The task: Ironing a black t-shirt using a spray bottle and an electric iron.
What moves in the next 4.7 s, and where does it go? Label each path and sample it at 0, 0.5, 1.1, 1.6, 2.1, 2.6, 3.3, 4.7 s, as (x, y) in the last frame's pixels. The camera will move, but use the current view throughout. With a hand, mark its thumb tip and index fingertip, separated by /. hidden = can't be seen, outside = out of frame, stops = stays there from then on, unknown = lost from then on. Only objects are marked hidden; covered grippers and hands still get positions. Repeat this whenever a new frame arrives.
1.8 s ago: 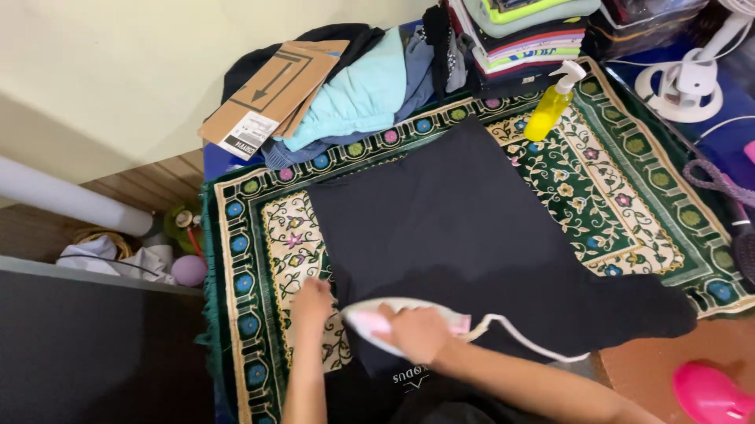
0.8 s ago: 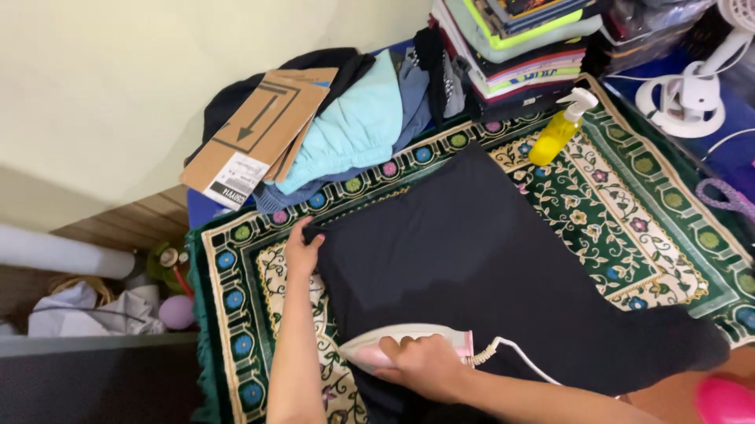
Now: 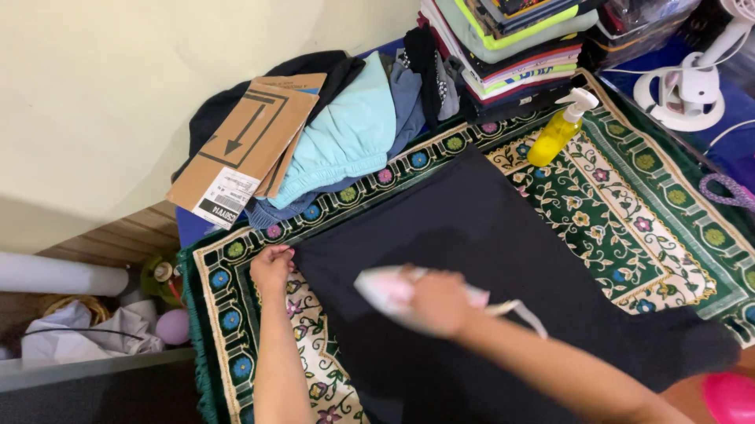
pink and white electric iron: (419, 298) (497, 201) (523, 297) (523, 297) (523, 297) (523, 297) (469, 204) (454, 224)
black Exodus t-shirt: (460, 306) (445, 310) (463, 285) (450, 274) (450, 268) (444, 279) (471, 289) (453, 303)
left hand: (289, 254)/(286, 249) (291, 257)/(289, 253) (366, 238)/(346, 221) (417, 207)/(409, 198) (432, 199)/(419, 190) (422, 192)/(410, 191) (413, 195)/(404, 192) (325, 251)/(320, 250)
right hand: (401, 297)/(416, 278) (481, 179)/(502, 173) (485, 164)/(490, 162) (473, 155)/(480, 148) (478, 149)/(483, 143) (487, 219)/(506, 222) (463, 167)/(480, 172) (439, 190)/(461, 192)

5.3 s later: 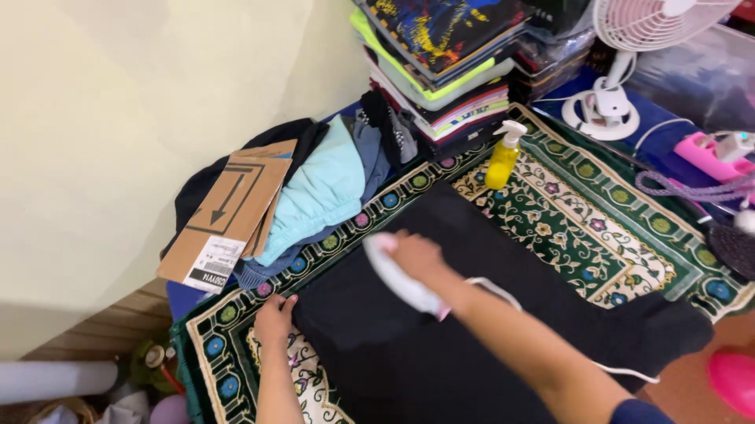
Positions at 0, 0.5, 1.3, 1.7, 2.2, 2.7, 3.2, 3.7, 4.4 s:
pink and white electric iron: (406, 274) (456, 267) (520, 342) (591, 296) (485, 401) (435, 354) (343, 297) (407, 336) (328, 307)
black Exodus t-shirt: (454, 330) (451, 338) (460, 323) (484, 333) (475, 333) (461, 335) (448, 332) (430, 314) (438, 308)
left hand: (295, 298)/(287, 304) (293, 302)/(284, 313) (366, 398)/(347, 403) outside outside outside outside (295, 309)/(293, 318) (279, 308)/(283, 307)
right hand: (386, 247)/(406, 244) (439, 240)/(459, 239) (498, 326)/(512, 309) (565, 264)/(582, 262) (457, 407)/(454, 372) (410, 346)/(416, 317) (324, 296)/(332, 272) (406, 339)/(408, 313) (312, 306)/(331, 293)

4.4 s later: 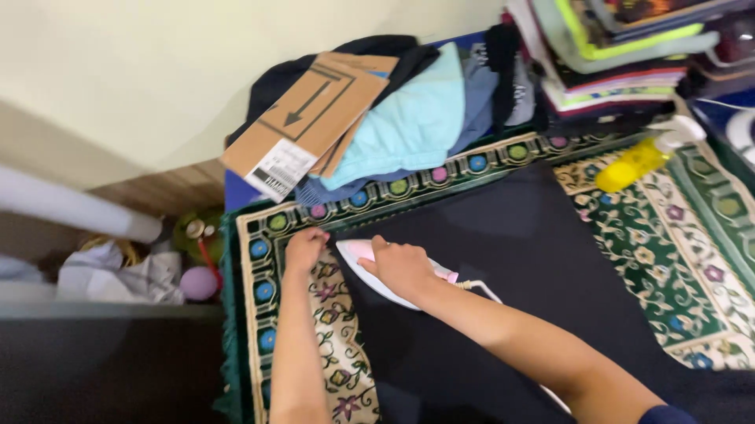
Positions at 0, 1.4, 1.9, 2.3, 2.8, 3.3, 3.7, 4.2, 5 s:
pink and white electric iron: (394, 273) (715, 390) outside outside stops
black Exodus t-shirt: (495, 306) (554, 369) (554, 369) (536, 367) outside (298, 89) (542, 271) (517, 204) (485, 261)
left hand: (325, 241)/(328, 240) (416, 362)/(397, 340) (412, 376)/(384, 353) (641, 370)/(682, 358) (401, 331)/(392, 331) (76, 74)/(71, 46) (360, 390)/(363, 369) (283, 238)/(286, 219) (347, 370)/(343, 360)
right hand: (365, 257)/(387, 249) (589, 299)/(616, 297) outside (660, 402)/(664, 382) outside outside outside outside (729, 392)/(722, 382)

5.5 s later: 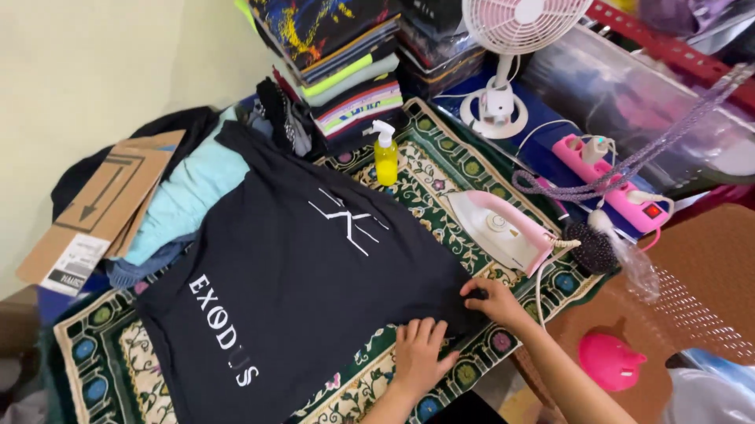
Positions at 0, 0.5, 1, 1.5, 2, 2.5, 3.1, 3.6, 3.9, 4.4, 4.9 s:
pink and white electric iron: (500, 230) (500, 230) (499, 236) (473, 255) (454, 253) (436, 275) (481, 309) (462, 316) (453, 330) (505, 265) (528, 234)
left hand: (454, 354)/(446, 325) (445, 344)/(447, 339) (460, 357)/(457, 342) (458, 363)/(459, 352) (434, 372)/(437, 355) (391, 362)/(395, 358) (390, 317)/(387, 315) (376, 325)/(378, 341) (369, 321)/(375, 336) (371, 322)/(375, 332) outside
right hand: (471, 308)/(466, 299) (485, 311)/(477, 299) (475, 223)/(497, 216) (450, 256)/(472, 238) (439, 268)/(450, 242) (423, 298)/(429, 266) (468, 332)/(473, 308) (440, 328)/(456, 305) (427, 332)/(443, 309) (483, 249)/(504, 231) (457, 268)/(469, 254)

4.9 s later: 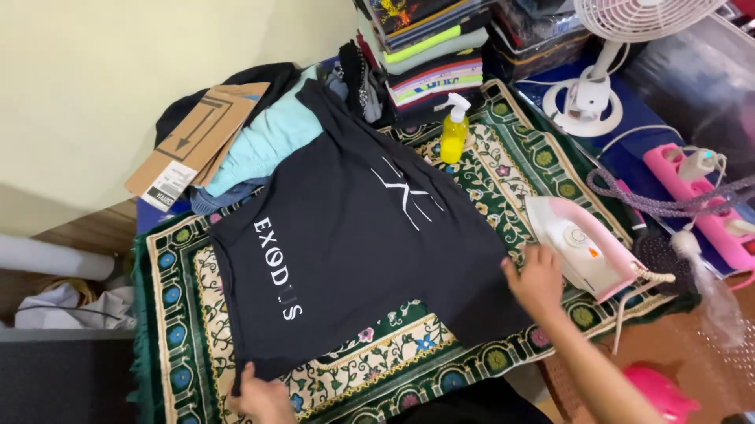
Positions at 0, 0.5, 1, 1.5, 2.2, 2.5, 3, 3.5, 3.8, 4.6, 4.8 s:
black Exodus t-shirt: (348, 241) (355, 236) (366, 299) (372, 285) (367, 281) (362, 272) (354, 254) (363, 240) (365, 274) stops
yellow spray bottle: (454, 134) (454, 134) (454, 134) (454, 134) (454, 134) (454, 134) (454, 134) (454, 134) (478, 121) (450, 243) (463, 272)
left hand: (248, 363)/(238, 379) (238, 364)/(236, 334) outside/(246, 408) (246, 283)/(235, 268) (218, 267)/(215, 264) (226, 253)/(215, 243) (460, 184)/(471, 177) (474, 176)/(480, 164) (486, 144)/(459, 122) (400, 332)/(390, 317) (353, 361)/(347, 350)
right hand: (507, 264)/(523, 254) (530, 297)/(517, 279) (563, 359)/(551, 349) (436, 197)/(448, 183) (423, 153)/(426, 143) (432, 193)/(431, 176) (494, 246)/(507, 244) (490, 242)/(503, 216) (485, 244)/(506, 215) (415, 207)/(432, 220) (425, 235)/(437, 239)

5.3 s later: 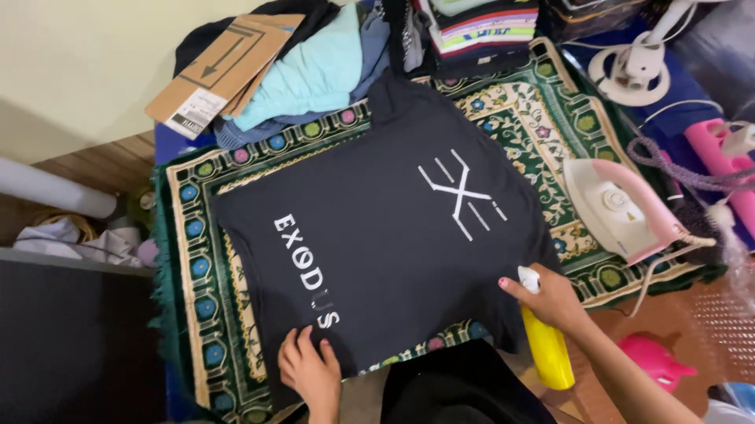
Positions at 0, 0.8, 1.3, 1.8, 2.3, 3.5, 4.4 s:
pink and white electric iron: (621, 207) (621, 207) (621, 207) (621, 207) (621, 207) (555, 230) (498, 260)
black Exodus t-shirt: (377, 230) (399, 220) (392, 226) stops
yellow spray bottle: (544, 337) (387, 314) (429, 293) (482, 307) (552, 171) (581, 99) (581, 99)
left hand: (328, 344)/(311, 329) (290, 378)/(276, 372) (308, 321)/(300, 300) (482, 351)/(479, 304) (553, 204)/(542, 169) (356, 280)/(337, 267) (389, 199)/(379, 177)
right hand: (505, 289)/(522, 288) (337, 298)/(351, 284) (382, 259)/(402, 255) (455, 272)/(457, 268) (579, 200)/(605, 151) (544, 227)/(569, 214) (482, 257)/(510, 246)

